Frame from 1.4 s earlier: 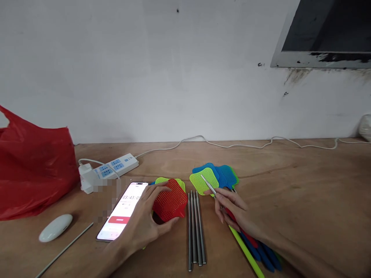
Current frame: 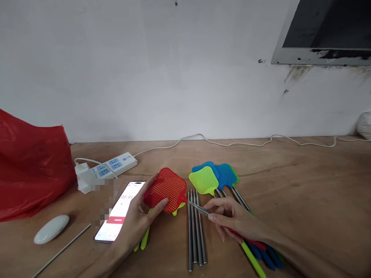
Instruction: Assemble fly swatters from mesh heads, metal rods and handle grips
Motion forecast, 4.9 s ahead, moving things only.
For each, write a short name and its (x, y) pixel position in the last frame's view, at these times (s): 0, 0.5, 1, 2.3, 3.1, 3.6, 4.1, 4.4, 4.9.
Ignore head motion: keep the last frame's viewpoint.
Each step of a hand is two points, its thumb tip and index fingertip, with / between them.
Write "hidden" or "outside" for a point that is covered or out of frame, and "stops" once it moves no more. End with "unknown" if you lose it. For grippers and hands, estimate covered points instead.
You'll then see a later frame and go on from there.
red mesh swatter head: (166, 191) (170, 191) (238, 165) (235, 183) (231, 220) (249, 209) (230, 213) (222, 206) (230, 206)
metal rod with red grip: (225, 226) (224, 228) (206, 207) (178, 203) (179, 227) (160, 225) (172, 229) (157, 224) (171, 222)
left hand: (166, 195)/(160, 174) (171, 199)/(166, 175) (162, 194)/(166, 199) (171, 210)/(165, 217) (179, 233)/(176, 236) (164, 231)/(161, 238) (174, 232)/(172, 238) (160, 227)/(160, 231) (174, 222)/(174, 224)
right hand: (206, 215)/(203, 217) (204, 216)/(203, 217) (217, 193)/(214, 193) (232, 182)/(227, 160) (224, 234)/(218, 220) (240, 218)/(237, 216) (217, 221)/(214, 220) (227, 187)/(223, 181) (229, 183)/(225, 190)

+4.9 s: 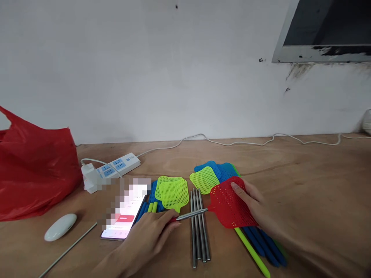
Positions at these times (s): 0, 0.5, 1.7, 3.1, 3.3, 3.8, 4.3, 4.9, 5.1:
red mesh swatter head: (233, 203) (243, 185) (208, 160) (198, 175) stops
metal rod with red grip: (176, 219) (186, 209) (228, 212) (218, 214) stops
telescopic metal rod: (205, 225) (205, 225) (205, 225) (214, 228) (216, 224) (219, 220) (218, 219) (217, 205) (219, 194)
lime green handle grip: (154, 209) (154, 209) (154, 209) (154, 209) (154, 209) (150, 232) (159, 232) (171, 233) (176, 223)
left hand: (178, 220)/(178, 223) (174, 219)/(177, 216) (173, 204)/(168, 217) (164, 200)/(157, 211) (163, 200)/(156, 210) (165, 202)/(158, 207) (157, 207)/(160, 202) (175, 217)/(173, 221) (182, 220)/(177, 223)
right hand: (231, 182)/(228, 189) (246, 167)/(246, 180) (214, 180)/(212, 189) (211, 221)/(211, 222) (212, 219)/(210, 218) (216, 213)/(209, 211) (213, 210)/(210, 212) (215, 197)/(215, 194) (217, 189)/(221, 179)

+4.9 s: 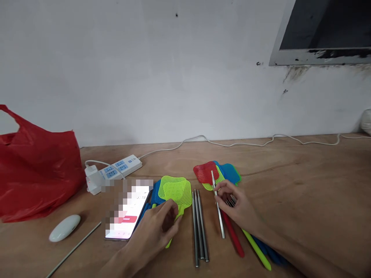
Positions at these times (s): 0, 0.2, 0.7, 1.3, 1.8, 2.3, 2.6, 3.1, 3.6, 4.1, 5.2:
lime green mesh swatter head: (177, 194) (177, 194) (177, 194) (177, 194) (177, 194) (177, 195) (177, 195) (177, 199) (177, 201) (176, 197) (173, 191)
telescopic metal rod: (218, 205) (220, 194) (215, 193) (213, 201) (216, 197) (248, 185) (236, 191) (226, 185) (217, 191) (221, 187) (212, 214)
lime green handle grip: (174, 230) (179, 221) (178, 225) (178, 223) (188, 215) (223, 203) (224, 213) (221, 215) (229, 230) (228, 223) (257, 240)
left hand: (177, 217)/(175, 221) (184, 220)/(179, 223) (185, 221)/(182, 226) (185, 219)/(182, 224) (183, 219)/(186, 220) (174, 210)/(182, 201) (168, 214)/(181, 202) (176, 218)/(178, 209) (174, 218)/(175, 210) (181, 211)/(173, 196) (164, 189)/(159, 180)
right hand: (216, 197)/(216, 194) (217, 189)/(222, 180) (224, 183)/(218, 190) (214, 196)/(215, 197) (222, 188)/(216, 196) (248, 180)/(243, 183) (234, 194)/(228, 198) (221, 194)/(216, 202) (215, 196)/(216, 209) (218, 187)/(211, 182) (214, 219)/(202, 213)

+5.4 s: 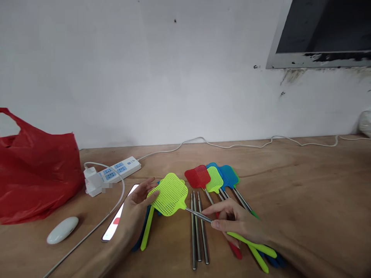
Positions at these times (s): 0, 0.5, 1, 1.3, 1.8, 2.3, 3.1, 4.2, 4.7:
lime green mesh swatter head: (169, 195) (171, 195) (171, 194) (171, 193) (177, 181) (172, 189) (165, 193) (156, 200) (159, 204)
telescopic metal rod: (208, 219) (210, 218) (209, 219) (209, 219) (209, 209) (208, 218) (207, 223) (211, 221) (228, 229)
lime green handle grip: (252, 244) (251, 244) (247, 244) (247, 244) (244, 236) (247, 241) (244, 245) (256, 243) (281, 254)
left hand: (160, 189)/(155, 179) (166, 192)/(168, 195) (165, 191)/(167, 196) (165, 190)/(167, 189) (158, 190)/(153, 179) (173, 209)/(182, 198) (172, 210)/(188, 215) (180, 211)/(183, 224) (166, 196)/(166, 174)
right hand: (210, 223)/(200, 216) (209, 219)/(198, 213) (206, 220)/(196, 214) (206, 218)/(199, 213) (208, 201)/(201, 210) (206, 208)/(196, 222) (201, 223)/(195, 235) (209, 228)/(206, 245) (227, 234)/(224, 247)

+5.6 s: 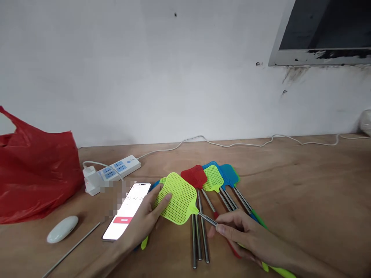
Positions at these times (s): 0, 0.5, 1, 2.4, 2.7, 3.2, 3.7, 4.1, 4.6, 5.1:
lime green mesh swatter head: (177, 198) (209, 164) (234, 181) stops
lime green mesh swatter head: (163, 182) (163, 182) (163, 182) (163, 182) (163, 182) (163, 182) (163, 182) (172, 194) (172, 200) (173, 205)
telescopic metal rod: (222, 227) (227, 201) (232, 215) stops
telescopic metal rod: (203, 227) (203, 227) (202, 227) (214, 194) (212, 197) (213, 210) (217, 191) (221, 189) (225, 194) (218, 194)
lime green handle grip: (271, 264) (243, 240) (228, 252) stops
lime green handle grip: (146, 239) (146, 239) (146, 234) (174, 226) (176, 228) (183, 231) (208, 215) (209, 215) (222, 228) (221, 231)
left hand: (172, 193)/(175, 189) (165, 195)/(165, 196) (160, 199)/(147, 216) (181, 225)/(177, 230) (182, 227)/(177, 230) (190, 236)/(185, 233) (175, 211)/(177, 212) (174, 209)/(174, 201) (173, 217)/(175, 204) (170, 220)/(172, 206)
right hand: (213, 225)/(209, 236) (223, 199)/(217, 198) (205, 213)/(208, 216) (211, 194)/(208, 195) (206, 203)/(202, 202) (199, 223)/(197, 218) (213, 200)/(211, 204) (215, 199)/(212, 205) (223, 205)/(214, 205) (215, 203)/(210, 207)

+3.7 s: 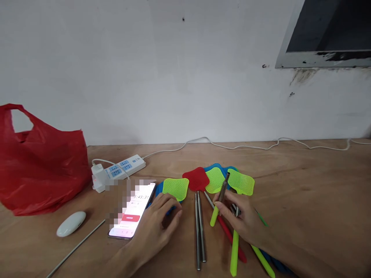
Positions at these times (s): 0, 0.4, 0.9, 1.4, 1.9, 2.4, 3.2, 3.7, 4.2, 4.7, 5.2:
lime green mesh swatter head: (176, 189) (177, 193) (177, 199) (178, 205) (178, 204) (174, 196) (170, 195) (171, 197) (174, 194) (167, 199) (160, 192)
telescopic metal rod: (223, 192) (227, 190) (231, 196) (224, 195) (225, 189) (213, 217) (213, 218) (216, 218) (216, 216) (217, 226) (242, 234)
lime green handle grip: (215, 215) (216, 214) (230, 228) (228, 231) (233, 227) (257, 240) (257, 240) (258, 240) (256, 239) (262, 249) (304, 266)
left hand: (179, 211)/(181, 212) (178, 209)/(178, 200) (178, 216)/(179, 204) (174, 220)/(176, 205) (181, 220)/(174, 203) (179, 206)/(171, 191) (174, 199)/(165, 183) (172, 197)/(163, 180) (174, 197)/(165, 175) (197, 216)/(199, 219) (180, 205)/(188, 213)
right hand: (218, 200)/(216, 205) (221, 200)/(217, 206) (228, 206)/(219, 206) (220, 204)/(215, 208) (224, 193)/(216, 187) (218, 221)/(205, 214) (219, 223)/(206, 216) (218, 223)/(207, 217) (215, 218)/(206, 214) (215, 231)/(217, 228) (247, 241)/(247, 240)

